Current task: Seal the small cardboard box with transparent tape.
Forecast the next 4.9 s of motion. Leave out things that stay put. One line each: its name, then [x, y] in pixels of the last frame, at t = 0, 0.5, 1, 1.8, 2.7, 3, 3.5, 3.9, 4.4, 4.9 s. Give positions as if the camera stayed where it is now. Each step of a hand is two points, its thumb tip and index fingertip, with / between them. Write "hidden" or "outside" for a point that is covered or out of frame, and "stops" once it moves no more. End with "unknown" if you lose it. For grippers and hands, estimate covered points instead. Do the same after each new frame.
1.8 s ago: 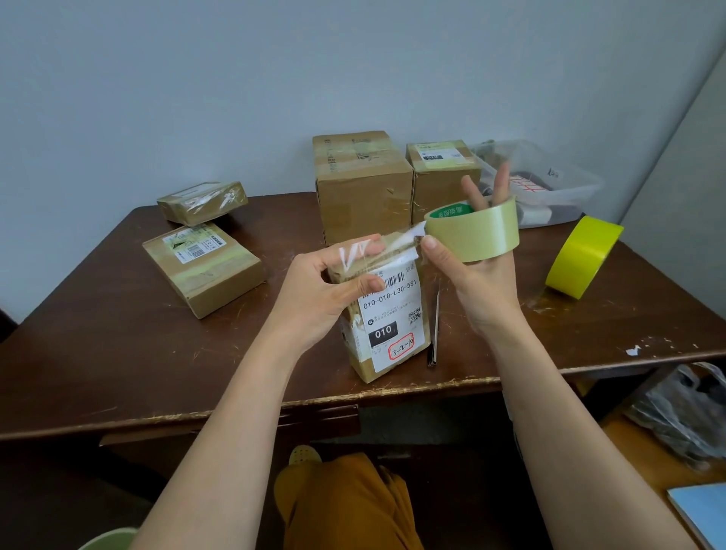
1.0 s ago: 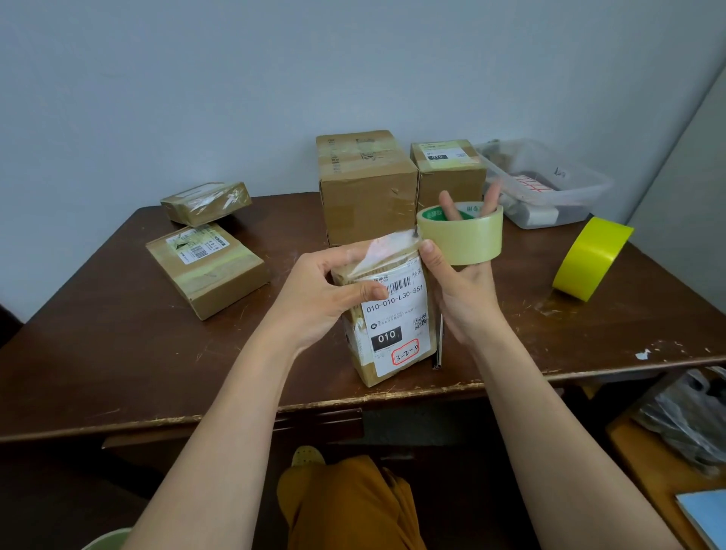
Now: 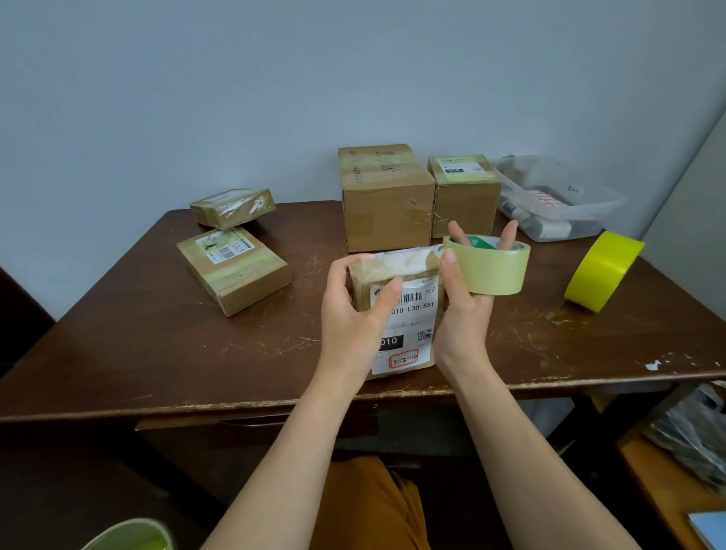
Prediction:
small cardboard box with 010 shipping label: [396, 313] [399, 317] [397, 316] [392, 320] [379, 333] [382, 333] [380, 334] [384, 337] [384, 339] [377, 325]
roll of transparent tape with green core: [485, 264] [486, 270] [482, 266] [481, 265] [453, 273] [452, 273] [457, 262] [453, 265] [426, 257] [468, 276]
left hand: [406, 277]/[380, 260] [388, 273]/[376, 271] [366, 273]/[376, 274] [335, 276]/[360, 249] [418, 300]/[390, 265] [417, 304]/[394, 270] [417, 305]/[394, 269] [419, 301]/[396, 278] [423, 319]/[399, 280] [393, 291]/[383, 255]
right hand: [442, 250]/[512, 224] [421, 267]/[509, 235] [426, 270]/[500, 233] [422, 267]/[495, 226] [447, 252]/[486, 223] [457, 253]/[485, 224] [441, 243]/[494, 212] [449, 251]/[480, 219] [421, 250]/[432, 217] [450, 259]/[463, 222]

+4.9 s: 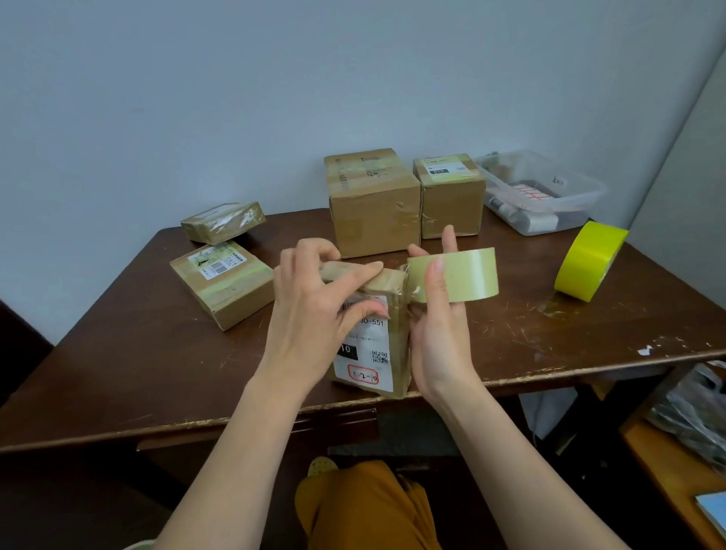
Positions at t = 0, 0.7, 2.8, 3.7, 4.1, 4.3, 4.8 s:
small cardboard box with 010 shipping label: [368, 330] [354, 331] [352, 339] [340, 311] [346, 320] [350, 321] [352, 324]
roll of transparent tape with green core: [453, 276] [422, 281] hidden hidden hidden [411, 271] [460, 240]
left hand: [380, 295]/[370, 261] [389, 325]/[360, 284] [395, 333]/[360, 278] [372, 310]/[335, 268] [368, 316]/[338, 276] [363, 325]/[341, 280] [366, 315]/[326, 278]
right hand: [432, 260]/[444, 222] [403, 268]/[376, 245] unknown

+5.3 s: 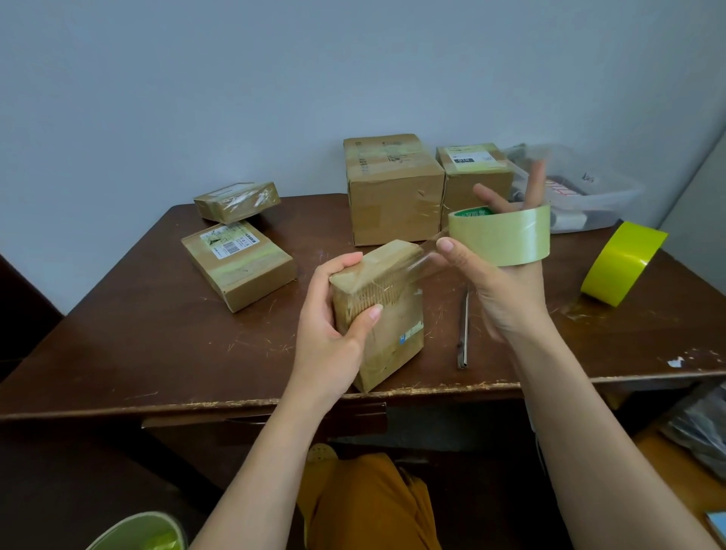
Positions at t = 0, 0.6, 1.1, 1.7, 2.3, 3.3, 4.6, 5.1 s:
roll of transparent tape with green core: [499, 235] [486, 242] [471, 245] [471, 266] [464, 262] [468, 266] [463, 267] [462, 265]
left hand: [380, 307]/[364, 255] [377, 302]/[365, 252] [371, 304]/[364, 255] [376, 284]/[355, 250] [377, 277]/[350, 255] [361, 275]/[350, 272] [360, 270]/[337, 256] [338, 264]/[344, 248]
right hand: [436, 240]/[542, 163] [432, 244]/[522, 182] [423, 244]/[508, 191] [428, 250]/[501, 217] [390, 273]/[483, 210] [399, 269]/[476, 222] [404, 269]/[460, 224] [414, 260]/[448, 219]

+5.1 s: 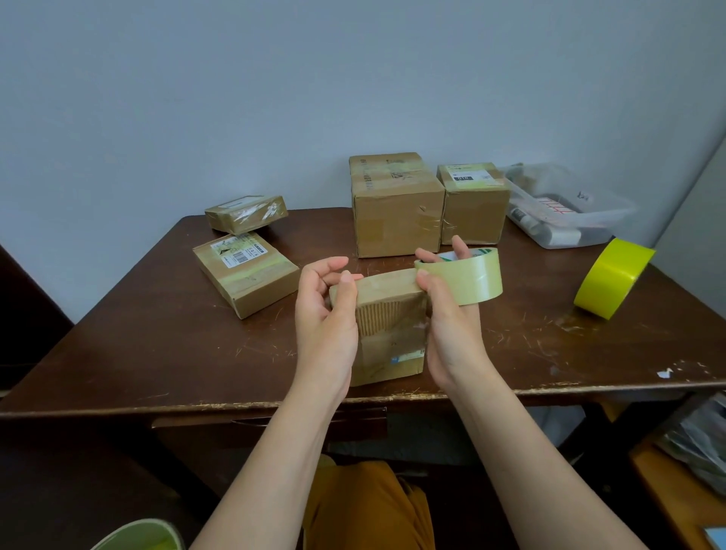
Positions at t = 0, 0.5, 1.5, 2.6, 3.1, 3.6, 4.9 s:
small cardboard box with 010 shipping label: [383, 327] [395, 337] [358, 320] [349, 321] [340, 322] [335, 324] [329, 331]
roll of transparent tape with green core: [459, 277] [473, 287] [442, 280] [427, 273] [410, 269] [402, 283] [377, 294]
left hand: [344, 274]/[350, 259] [386, 303]/[372, 278] [394, 325]/[366, 273] [385, 337]/[358, 278] [375, 339]/[346, 278] [370, 308]/[340, 281] [314, 283]/[332, 273]
right hand: [415, 271]/[447, 233] [457, 258]/[439, 232] [401, 288]/[475, 210] [388, 285]/[454, 217] [366, 281]/[440, 224] [362, 291]/[411, 238] [339, 304]/[343, 269]

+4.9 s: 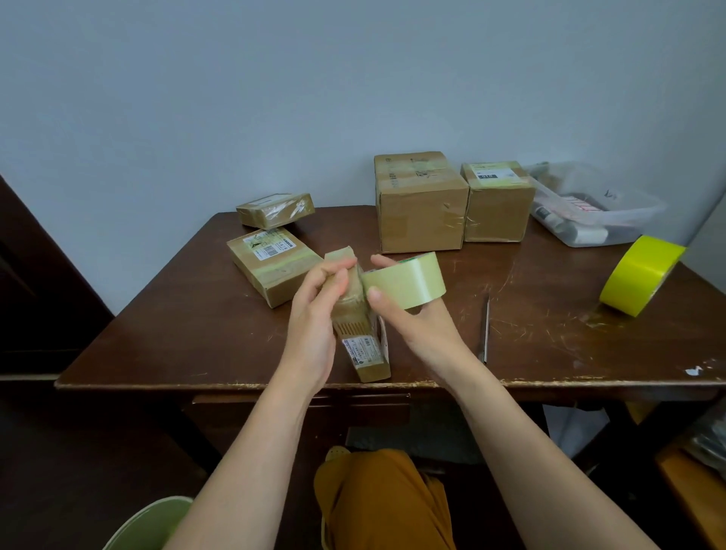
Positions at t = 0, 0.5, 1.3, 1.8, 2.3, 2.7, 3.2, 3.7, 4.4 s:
small cardboard box with 010 shipping label: [358, 316] [362, 316] [374, 318] [387, 322] [396, 330] [397, 327] [388, 323] [389, 328] [386, 333]
roll of transparent tape with green core: [404, 282] [413, 266] [384, 248] [395, 247] [405, 233] [409, 228] [419, 226] [416, 232] [404, 240]
left hand: [346, 271]/[362, 262] [380, 306]/[367, 266] [356, 293]/[346, 268] [368, 296]/[362, 272] [366, 311]/[365, 286] [369, 301]/[369, 278] [370, 285]/[371, 263] [361, 270]/[369, 267] [365, 284]/[353, 272]
right hand: [369, 290]/[372, 259] [376, 283]/[425, 208] [366, 260]/[369, 232] [377, 264]/[386, 223] [384, 260]/[387, 240] [389, 252]/[390, 239] [392, 248]/[396, 236] [391, 252]/[402, 241] [371, 263]/[406, 261]

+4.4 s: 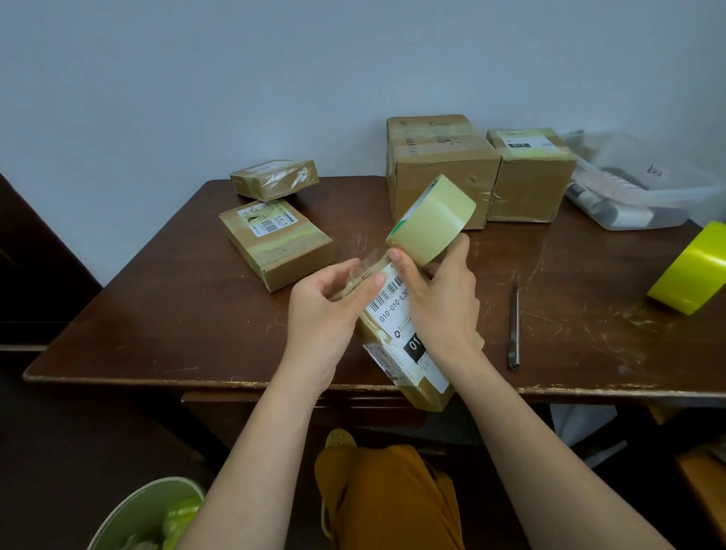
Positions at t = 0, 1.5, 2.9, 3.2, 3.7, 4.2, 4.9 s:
small cardboard box with 010 shipping label: [406, 331] [425, 329] stops
roll of transparent tape with green core: [431, 220] [342, 261] [362, 245] [360, 252] [350, 259] [356, 265] [354, 269]
left hand: [383, 274]/[368, 257] [374, 302]/[331, 261] [395, 279]/[326, 229] [392, 276]/[329, 239] [379, 276]/[322, 255] [382, 280]/[333, 261] [382, 285]/[335, 268]
right hand: [390, 247]/[431, 245] [383, 303]/[376, 302] [366, 312]/[368, 297] [379, 304]/[371, 306] [381, 312]/[384, 300] [390, 314]/[381, 314] [367, 312]/[389, 301]

